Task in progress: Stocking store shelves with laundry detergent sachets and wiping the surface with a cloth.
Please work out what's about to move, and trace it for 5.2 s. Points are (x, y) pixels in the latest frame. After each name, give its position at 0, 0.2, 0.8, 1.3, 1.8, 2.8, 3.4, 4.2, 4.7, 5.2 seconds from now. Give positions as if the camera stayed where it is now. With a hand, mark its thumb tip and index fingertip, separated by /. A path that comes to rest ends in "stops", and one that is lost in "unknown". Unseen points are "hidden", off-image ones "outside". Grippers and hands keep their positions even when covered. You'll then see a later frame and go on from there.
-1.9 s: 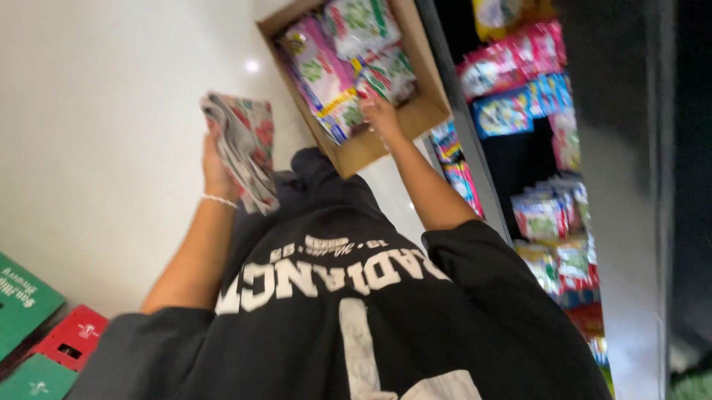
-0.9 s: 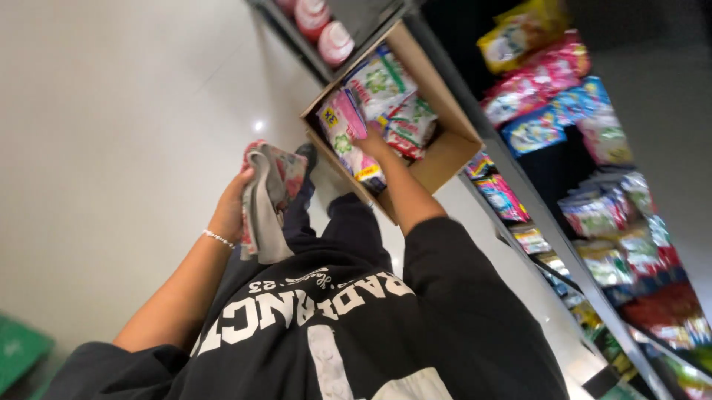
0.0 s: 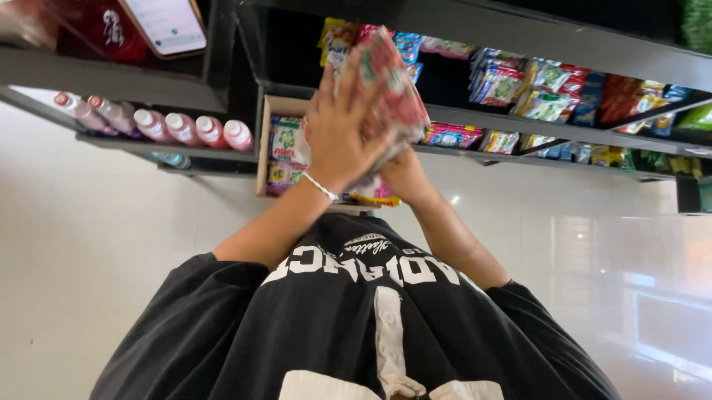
floral cloth: (389, 89) (359, 75) (279, 126) (336, 58) (389, 136) (277, 97) (290, 130) (240, 190) (244, 199) (232, 197)
pink Ariel detergent sachet bundle: (376, 183) (362, 157) (349, 131) (364, 123) (355, 83) outside outside hidden hidden hidden
left hand: (396, 130)/(383, 73) (362, 65)/(375, 70) (289, 82)/(335, 82) (353, 84)/(346, 56) (394, 185)/(403, 120) (270, 119)/(279, 104) (281, 132)/(295, 130) (226, 182)/(240, 180) (230, 188)/(246, 189) (218, 188)/(231, 189)
right hand: (369, 157)/(375, 118) (368, 166)/(378, 129) (367, 137)/(385, 105) (360, 130)/(372, 85) (380, 124)/(376, 86) outside outside (292, 159)/(290, 150) (260, 167)/(272, 153) (294, 164)/(291, 156)

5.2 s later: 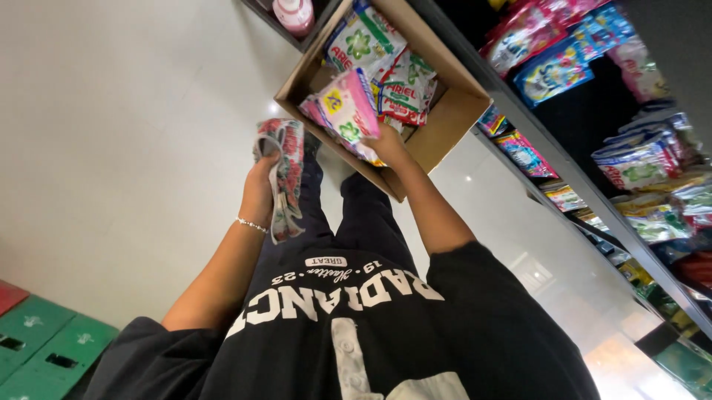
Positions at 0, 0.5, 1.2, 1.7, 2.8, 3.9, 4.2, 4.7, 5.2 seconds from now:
floral cloth: (284, 172) (354, 201) (398, 285) (401, 250) (438, 286) (530, 348) (532, 392) (527, 230) (571, 324)
pink Ariel detergent sachet bundle: (347, 114) (429, 169) (453, 216) (479, 186) (515, 195) (542, 173) (534, 188) (542, 266) (603, 225)
left hand: (274, 155)/(287, 159) (357, 176)/(397, 163) (452, 315)/(475, 269) (418, 292)/(427, 246) (437, 339)/(443, 232) (475, 363)/(546, 361) (472, 393)/outside (538, 266)/(552, 218) (530, 345)/(561, 301)
right hand: (362, 142)/(365, 129) (437, 258)/(446, 204) (502, 282)/(472, 225) (522, 260)/(501, 209) (538, 310)/(527, 240) (505, 327)/(521, 235) (519, 325)/(504, 251) (544, 365)/(532, 297) (577, 327)/(577, 259)

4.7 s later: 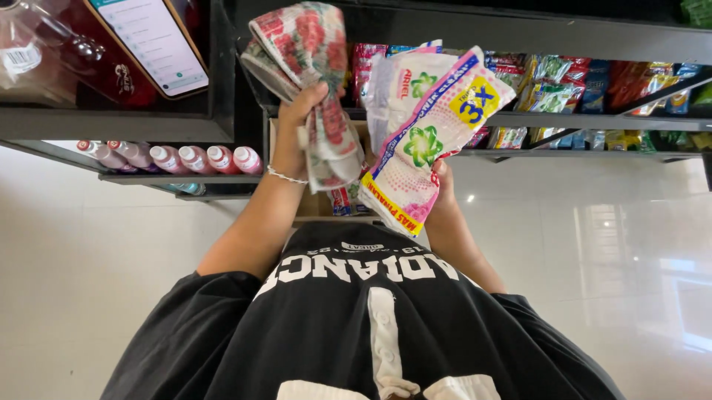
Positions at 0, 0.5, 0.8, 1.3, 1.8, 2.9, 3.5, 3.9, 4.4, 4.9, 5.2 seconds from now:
floral cloth: (309, 83) (403, 114) (363, 90) (341, 104) (284, 128) (271, 133) (265, 174) (275, 186) (289, 212) (294, 213) (293, 216)
pink Ariel detergent sachet bundle: (428, 133) (427, 80) (418, 90) (396, 118) (372, 115) outside hidden hidden hidden hidden hidden
red and white Ariel sachet bundle: hidden hidden hidden hidden hidden (334, 189) (334, 189) (334, 189) (316, 187) (316, 185) (319, 181)
left hand: (322, 89)/(330, 74) (407, 153)/(381, 106) (377, 105)/(352, 66) (367, 136)/(348, 99) (310, 132)/(305, 128) (291, 132)/(286, 120) (280, 178)/(269, 167) (290, 192)/(275, 181) (299, 212)/(287, 209) (304, 210)/(295, 208) (303, 214)/(296, 212)
right hand: (440, 162)/(404, 138) (430, 121)/(403, 95) (440, 86)/(400, 71) (424, 99)/(384, 96) (408, 100)/(371, 89) outside (320, 147)/(314, 142) (351, 191)/(352, 192) (325, 189)/(324, 188) (328, 187)/(329, 193) (325, 183)/(323, 186)

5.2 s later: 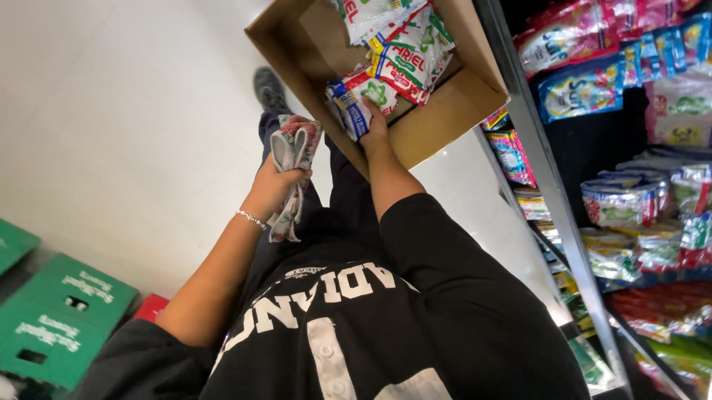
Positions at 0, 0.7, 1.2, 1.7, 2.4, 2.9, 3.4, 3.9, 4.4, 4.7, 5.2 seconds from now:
floral cloth: (294, 158) (294, 104) (614, 342) (533, 89) (634, 212) (700, 63) outside (361, 35) (317, 28) (289, 32) (281, 23)
red and white Ariel sachet bundle: (360, 102) (448, 135) outside outside (660, 394) outside outside hidden hidden hidden hidden
green and white Ariel sachet bundle: (376, 16) (376, 16) (376, 16) (376, 16) (376, 16) (376, 16) (376, 16) (376, 16) outside outside outside
left hand: (307, 173)/(301, 151) (320, 172)/(292, 81) (525, 330)/(662, 390) (576, 113)/(598, 121) (600, 311)/(677, 204) (662, 134)/(685, 60) (488, 39)/(492, 26) (374, 66)/(379, 43) (331, 60)/(323, 29) (310, 55)/(299, 38) (297, 39)/(296, 35)
right hand: (365, 98)/(360, 94) (451, 152)/(438, 109) (620, 346)/(653, 271) (559, 389)/(616, 317) (579, 262)/(656, 220) outside outside (600, 40)/(633, 22) outside outside (388, 5)/outside

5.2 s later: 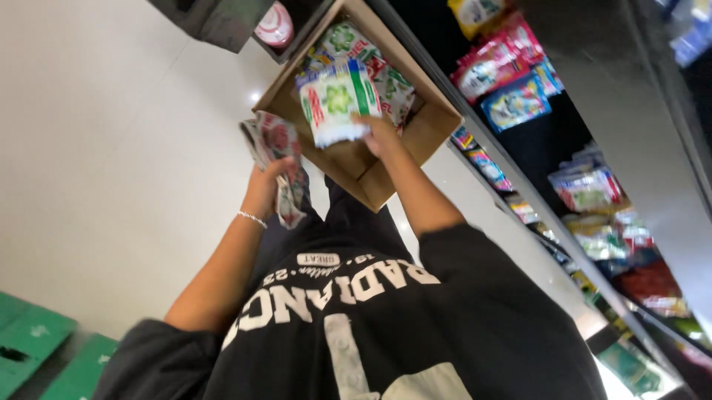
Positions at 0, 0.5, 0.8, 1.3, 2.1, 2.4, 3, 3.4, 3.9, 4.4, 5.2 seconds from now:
floral cloth: (278, 153) (346, 193) (405, 193) (508, 307) (487, 311) (504, 202) (420, 206) (404, 187) (377, 186) (379, 197) (652, 198)
green and white Ariel sachet bundle: (339, 102) (412, 238) (451, 256) (428, 307) (469, 384) (447, 341) (491, 314) outside outside outside outside
left hand: (289, 162)/(289, 158) (379, 252)/(399, 209) (405, 272)/(421, 226) (494, 371)/(542, 328) (445, 361)/outside (406, 237)/(444, 226) (468, 240)/(476, 200) (407, 174)/(414, 148) (373, 169)/(380, 159) (383, 180)/(390, 171) outside
right hand: (356, 117)/(354, 107) (457, 296)/(444, 236) (455, 289)/(444, 246) (428, 293)/(455, 266) (488, 346)/(504, 299) (457, 342)/(481, 308) (499, 286)/(506, 251) outside outside outside outside

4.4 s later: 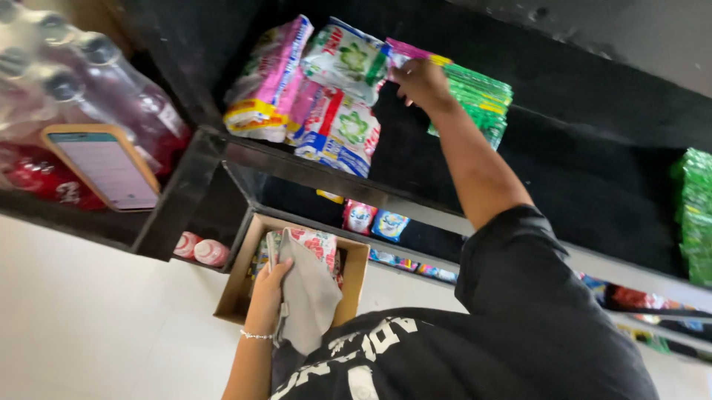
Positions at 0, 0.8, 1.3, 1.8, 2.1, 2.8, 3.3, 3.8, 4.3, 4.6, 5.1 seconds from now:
floral cloth: (306, 283) (522, 174) (623, 195) stops
green Sunsilk sachet stack: (478, 104) (490, 91) (506, 98) (544, 109) (589, 123) (617, 144) (627, 146) (644, 132) stops
pink and yellow shampoo sachet stack: (414, 53) (414, 53) (414, 53) (414, 53) (414, 53) (414, 53) (414, 53) (414, 53) (435, 72) (457, 77) (519, 107)
left hand: (288, 262)/(295, 257) (474, 154)/(462, 140) (481, 119)/(474, 95) (513, 136)/(509, 108) (554, 146)/(541, 123) (567, 160)/(565, 112) (552, 149)/(551, 101) (443, 121)/(423, 85) (431, 99)/(404, 76) (450, 104)/(412, 71) (496, 113)/(487, 89)
right hand: (393, 72)/(398, 84) (499, 125)/(546, 80) (509, 117)/(539, 83) (540, 131)/(575, 79) (576, 145)/(612, 100) (598, 168)/(657, 145) (611, 173)/(676, 144) (458, 106)/(465, 93) (442, 88)/(450, 79) (468, 94)/(477, 88) (530, 127)/(542, 120)

